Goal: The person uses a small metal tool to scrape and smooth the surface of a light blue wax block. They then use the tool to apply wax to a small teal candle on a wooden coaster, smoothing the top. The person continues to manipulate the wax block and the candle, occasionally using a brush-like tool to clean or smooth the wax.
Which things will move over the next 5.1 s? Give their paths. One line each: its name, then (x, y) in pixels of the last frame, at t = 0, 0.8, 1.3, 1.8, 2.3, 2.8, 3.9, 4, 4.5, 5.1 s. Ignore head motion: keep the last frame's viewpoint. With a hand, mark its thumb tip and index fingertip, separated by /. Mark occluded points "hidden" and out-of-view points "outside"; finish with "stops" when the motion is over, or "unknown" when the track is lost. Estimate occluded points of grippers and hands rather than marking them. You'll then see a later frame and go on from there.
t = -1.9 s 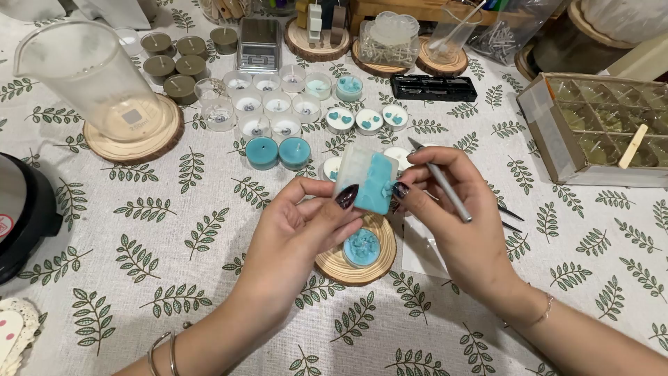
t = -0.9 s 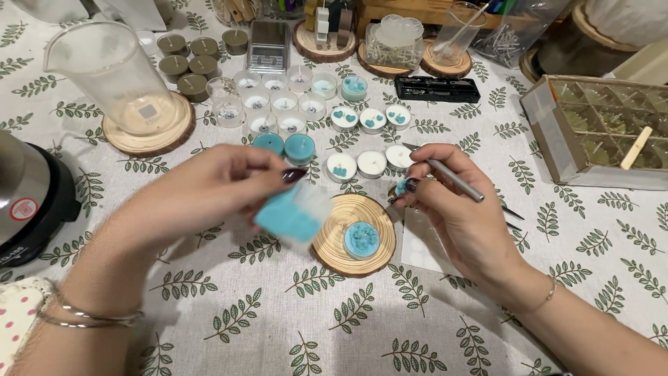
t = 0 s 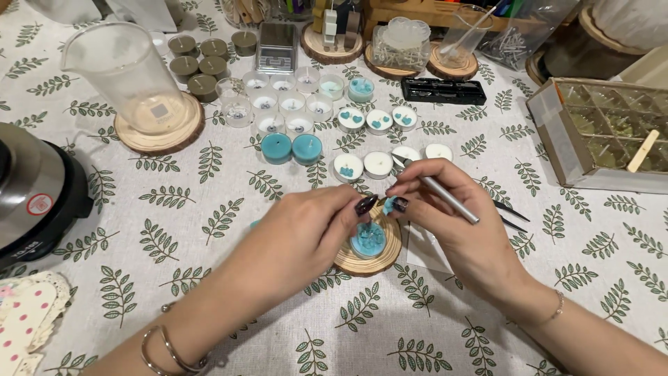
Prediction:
silver craft knife: (439, 191) (438, 194) (442, 197) (434, 204) (449, 189) (450, 188) (435, 207) (435, 207) (439, 203) (509, 173)
small blue wax figure: (389, 206) (384, 207) (386, 202) (380, 201) (398, 191) (399, 191) (387, 204) (387, 205) (387, 206) (386, 198)
left hand: (356, 213)/(353, 213) (371, 215)/(374, 212) (373, 212)/(376, 210) (367, 205)/(372, 205) (359, 211)/(358, 207) (364, 222)/(359, 228) (373, 206)/(386, 208) (374, 207)/(384, 210) (374, 205)/(384, 208) (368, 202)/(379, 206)
right hand: (406, 203)/(399, 181) (403, 203)/(399, 183) (405, 210)/(405, 184) (397, 215)/(400, 186) (414, 206)/(414, 172) (415, 205)/(417, 170) (396, 224)/(401, 192) (396, 225)/(402, 194) (406, 218)/(407, 188) (478, 173)/(448, 163)

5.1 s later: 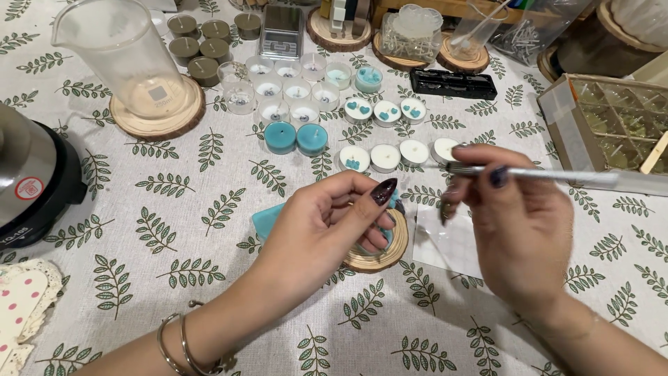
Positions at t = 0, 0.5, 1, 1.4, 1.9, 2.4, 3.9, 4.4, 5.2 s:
silver craft knife: (527, 174) (451, 174) (437, 179) (434, 179) (431, 180) (429, 182) (435, 173) (436, 193) (440, 187)
small blue wax figure: (394, 196) (396, 199) (399, 202) (405, 205) (408, 208) (407, 208) (367, 166) (353, 153) (356, 157)
left hand: (375, 200)/(386, 204) (371, 200)/(391, 209) (378, 204)/(399, 210) (382, 208)/(403, 209) (383, 211)/(403, 212) (385, 211)/(404, 215) (350, 170)/(365, 175) (336, 158)/(350, 165) (340, 161)/(353, 168)
right hand: (493, 173)/(461, 162) (465, 176)/(439, 172) (453, 167)/(428, 179) (447, 170)/(426, 178) (440, 173)/(419, 189) (438, 172)/(413, 193) (432, 181)/(418, 188) (415, 212)/(405, 207) (419, 207)/(408, 200)

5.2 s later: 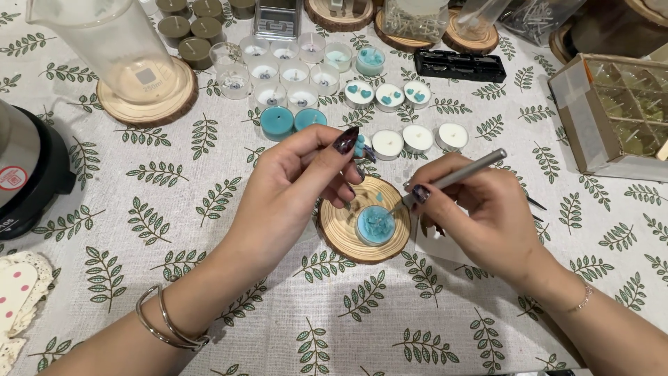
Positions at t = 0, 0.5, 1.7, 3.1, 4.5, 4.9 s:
silver craft knife: (449, 179) (433, 168) (447, 166) (513, 159) (474, 200) (472, 211)
small blue wax figure: (359, 146) (359, 146) (358, 142) (380, 168) (413, 176) (411, 184)
left hand: (342, 151)/(357, 159) (343, 153)/(357, 159) (342, 147)/(354, 159) (363, 173)/(377, 175) (383, 186)/(416, 184) (392, 202)/(418, 199)
right hand: (426, 199)/(415, 191) (425, 178)/(407, 181) (435, 181)/(417, 178) (466, 171)/(459, 143) (429, 200)/(442, 165) (429, 209)/(440, 179)

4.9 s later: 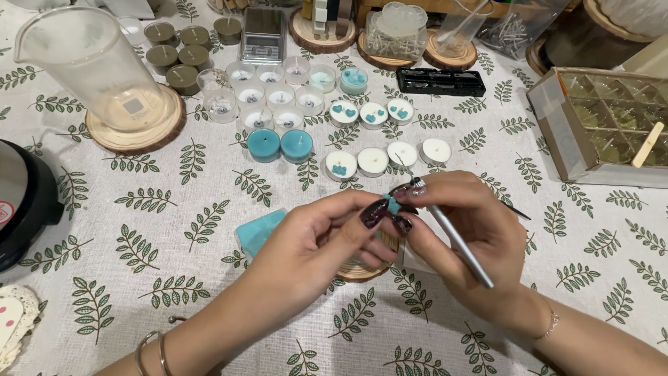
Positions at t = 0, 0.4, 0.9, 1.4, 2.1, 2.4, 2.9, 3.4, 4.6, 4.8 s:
silver craft knife: (449, 228) (452, 226) (460, 211) (452, 218) (474, 197) (506, 193) (507, 197) (504, 197) (508, 158) (456, 160)
small blue wax figure: (390, 204) (378, 211) (398, 175) (407, 198) (396, 193) (397, 197) (405, 192) (410, 211) (433, 167) (400, 156)
left hand: (372, 222)/(399, 218) (357, 204)/(393, 215) (349, 198)/(397, 165) (365, 214)/(403, 180) (334, 188)/(412, 187) (335, 186)/(418, 194) (353, 202)/(405, 182) (396, 186)/(418, 194) (301, 182)/(351, 148) (221, 129)/(263, 90)
right hand: (409, 226)/(417, 197) (419, 224)/(425, 193) (412, 216)/(442, 177) (408, 220)/(432, 181) (426, 223)/(473, 161) (482, 192)/(473, 166) (416, 230)/(472, 173) (428, 226)/(471, 178) (439, 188)/(476, 142) (403, 170)/(417, 131)

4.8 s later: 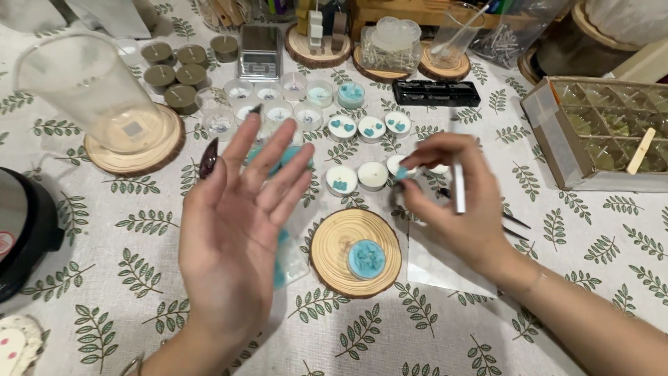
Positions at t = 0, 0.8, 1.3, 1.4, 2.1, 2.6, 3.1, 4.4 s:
square silicone mold with light blue wax: (286, 259) (286, 259) (286, 259) (286, 259) (286, 259) (286, 259) (314, 223) (366, 256)
silver craft knife: (458, 175) (379, 156) (364, 157) (364, 157) (485, 151) (517, 183) (464, 195) (439, 205)
small blue wax figure: (402, 173) (339, 167) (342, 170) (343, 170) (346, 162) stops
white tealight with blue decoration: (341, 180) (341, 180) (339, 175) (338, 174) (339, 163) stops
left hand: (223, 159)/(264, 114) (191, 152)/(237, 103) (183, 153)/(229, 100) (180, 152)/(229, 96) (292, 193)/(287, 125) (299, 292)/(281, 193) (338, 262)/(296, 138) (366, 234)/(375, 242)
right hand: (406, 186)/(418, 147) (355, 179)/(344, 160) (357, 194)/(331, 161) (354, 195)/(332, 157) (451, 155)/(440, 132) (504, 179)/(492, 149) (432, 187)/(405, 178) (413, 238)/(400, 203)

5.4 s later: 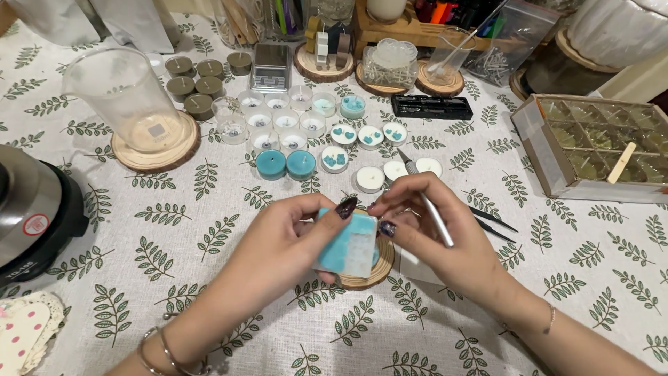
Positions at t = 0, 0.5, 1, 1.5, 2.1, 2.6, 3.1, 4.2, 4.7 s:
square silicone mold with light blue wax: (347, 242) (342, 249) (343, 248) (332, 236) (346, 252) stops
silver craft knife: (426, 200) (418, 224) (417, 227) (477, 202) (426, 196) (425, 199) stops
left hand: (343, 217)/(352, 230) (336, 216)/(348, 235) (336, 212)/(347, 234) (328, 208)/(337, 218) (344, 222)/(352, 236) stops
right hand: (392, 232)/(388, 198) (375, 250)/(374, 217) (374, 244)/(380, 211) (446, 188)/(409, 178) (426, 204)/(406, 198) (423, 208)/(404, 204) (423, 207)/(404, 203) (420, 210)/(400, 204) (418, 212)/(398, 205)

